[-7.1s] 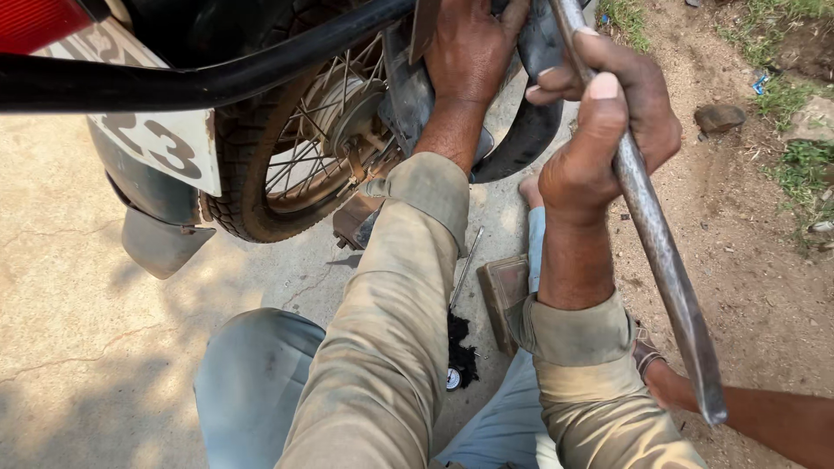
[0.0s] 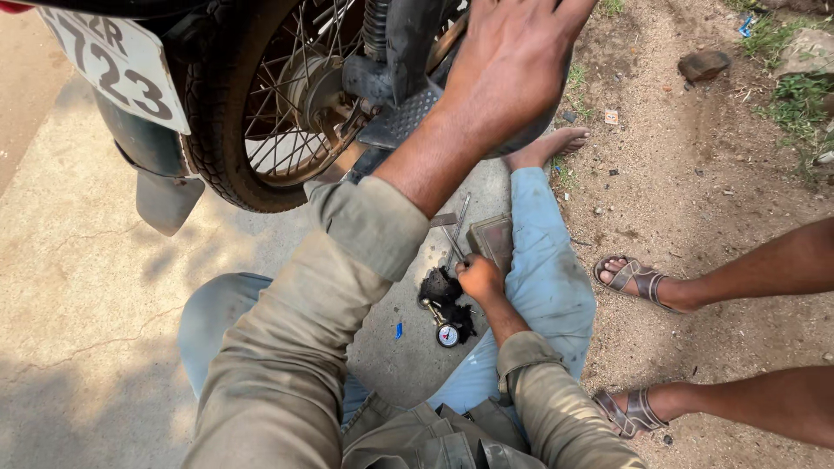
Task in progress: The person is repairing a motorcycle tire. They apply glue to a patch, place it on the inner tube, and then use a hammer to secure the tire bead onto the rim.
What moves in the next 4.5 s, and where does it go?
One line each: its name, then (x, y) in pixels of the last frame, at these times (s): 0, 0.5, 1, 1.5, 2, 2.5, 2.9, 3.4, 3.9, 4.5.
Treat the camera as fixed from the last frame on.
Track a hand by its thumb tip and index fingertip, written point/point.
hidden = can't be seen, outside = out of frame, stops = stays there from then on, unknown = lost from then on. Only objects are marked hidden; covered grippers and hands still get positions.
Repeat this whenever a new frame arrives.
steel tire lever: (456, 248) (484, 227) (471, 230) (394, 288) (394, 288) (394, 288) (394, 288) hidden hidden hidden
black rubber inner tube: hidden hidden (536, 53) hidden hidden hidden hidden (605, 42) stops
spoked motorcycle wheel with tire: (293, 98) (293, 98) (293, 98) (293, 98) (302, 144) (309, 186) (360, 137) (362, 144) (327, 100) (362, 90)
right hand: (460, 266)/(467, 264) (462, 264)/(463, 268) (466, 259)/(467, 266) (455, 270)/(459, 268) (442, 190)/(447, 193) (560, 231)/(558, 235) (600, 330)/(592, 335) (588, 259)/(578, 263) (330, 188)/(322, 168) (325, 198)/(301, 188)

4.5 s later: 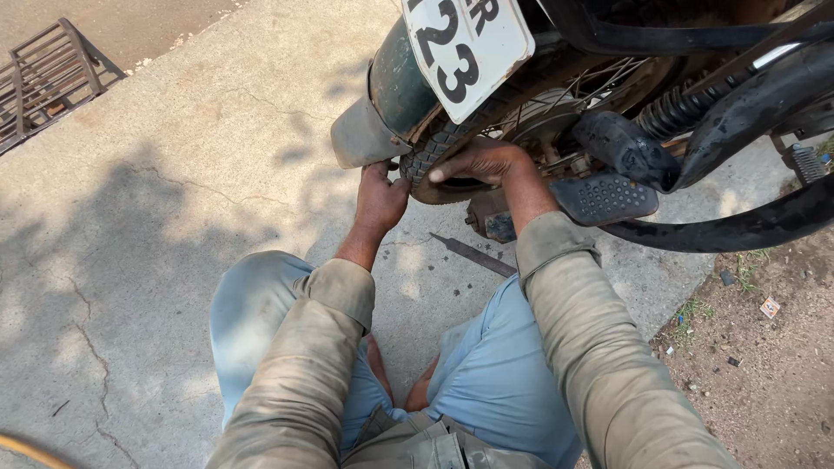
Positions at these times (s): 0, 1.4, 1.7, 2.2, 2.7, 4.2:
spoked motorcycle wheel with tire: (521, 124) (511, 127) (512, 132) (500, 122) (494, 129) (491, 124)
left hand: (407, 178)/(397, 155) (373, 151)/(388, 153) (377, 153)/(391, 157) (383, 152)/(395, 155) stops
right hand: (440, 176)/(425, 157) (571, 91)/(527, 59) (425, 190)/(412, 163) (497, 131)/(470, 99) (419, 188)/(413, 165) (465, 146)/(452, 116)

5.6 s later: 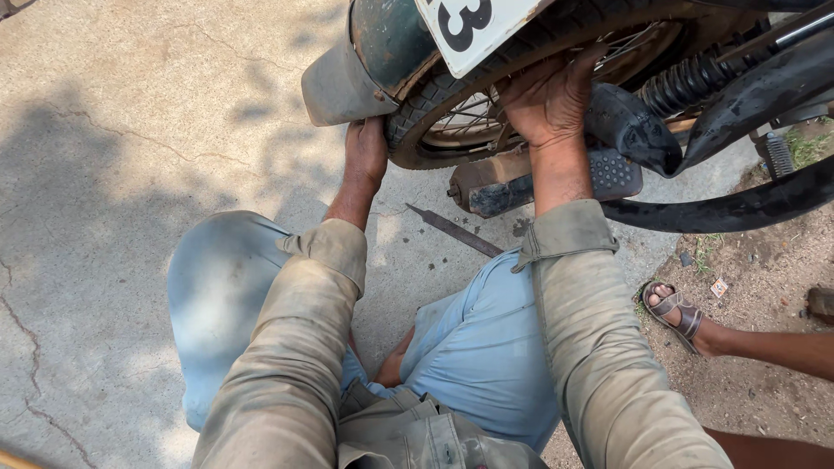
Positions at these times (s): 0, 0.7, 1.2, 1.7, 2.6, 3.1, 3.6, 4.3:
spoked motorcycle wheel with tire: (508, 91) (522, 92) (527, 83) (521, 80) (526, 91) (482, 121) (446, 146) (515, 129)
small olive toolbox with hinged lid: hidden hidden hidden hidden hidden (539, 306) (548, 314) (557, 324)
left hand: (373, 103)/(388, 107) (383, 109)/(394, 113) (383, 103)/(394, 107) (387, 101)/(396, 110) (398, 103)/(407, 111) unknown
right hand: (595, 61)/(539, 17) (450, 124)/(432, 100) (487, 94)/(470, 59) (476, 94)/(465, 64) (485, 98)/(466, 73) (535, 243)/(529, 237) (620, 345)/(619, 349) (504, 352)/(513, 335)

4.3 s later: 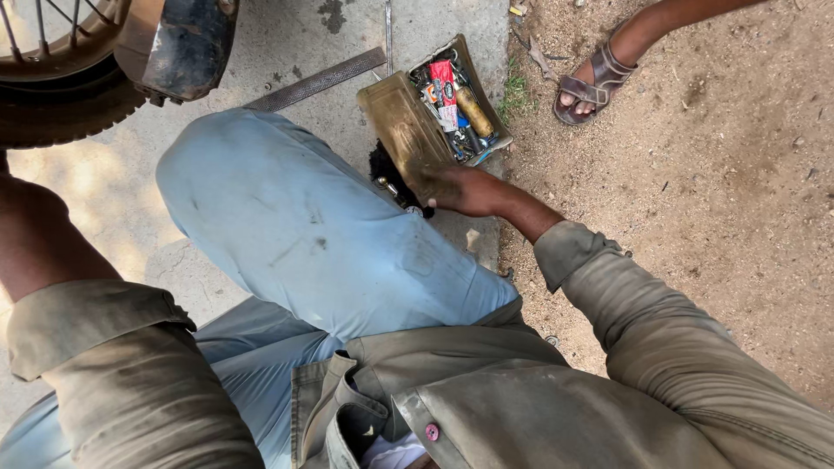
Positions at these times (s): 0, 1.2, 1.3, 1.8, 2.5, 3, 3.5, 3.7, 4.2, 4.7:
spoked motorcycle wheel with tire: (59, 72) (59, 72) (59, 72) (59, 72) (71, 197) outside outside outside outside outside
thin metal blade tool: hidden hidden hidden hidden outside (54, 265) (32, 262) (26, 258) (31, 237) (14, 234)
left hand: outside outside outside outside outside (13, 284)/(74, 254) (38, 269)/(72, 252) (31, 268)/(73, 252) (40, 254)/(70, 231) (31, 257)/(46, 228)
right hand: (433, 194)/(426, 168) (502, 100)/(495, 94) (519, 83)/(516, 77) (487, 123)/(490, 121) (458, 45)/(457, 41) (109, 281)/(121, 271) outside outside outside outside

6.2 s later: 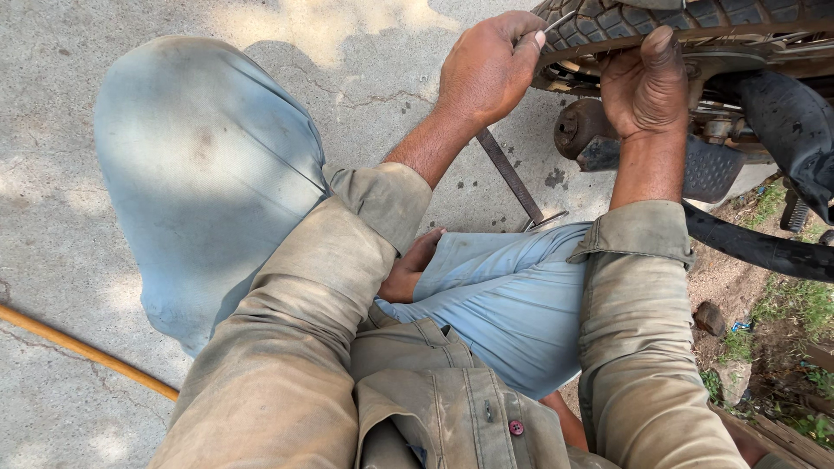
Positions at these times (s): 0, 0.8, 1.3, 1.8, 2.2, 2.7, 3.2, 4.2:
spoked motorcycle wheel with tire: (632, 39) (629, 38) (634, 38) (634, 33) (636, 29) (644, 13) (630, 8) (568, 32)
thin metal blade tool: (554, 26) (554, 8) (555, 19) (563, 15) (555, 25) (558, 6) outside outside
left hand: (537, 40)/(540, 29) (537, 5)/outside (546, 18)/(530, 7) (551, 22)/(535, 11) (547, 28)/(532, 13) (549, 13)/(538, 14) outside/(437, 3) (429, 5)/(428, 21)
right hand: (664, 46)/(641, 8) (655, 51)/(637, 6) (643, 62)/(639, 9) (649, 58)/outside (628, 56)/(635, 2) (634, 36)/outside outside (471, 58)/(533, 23)

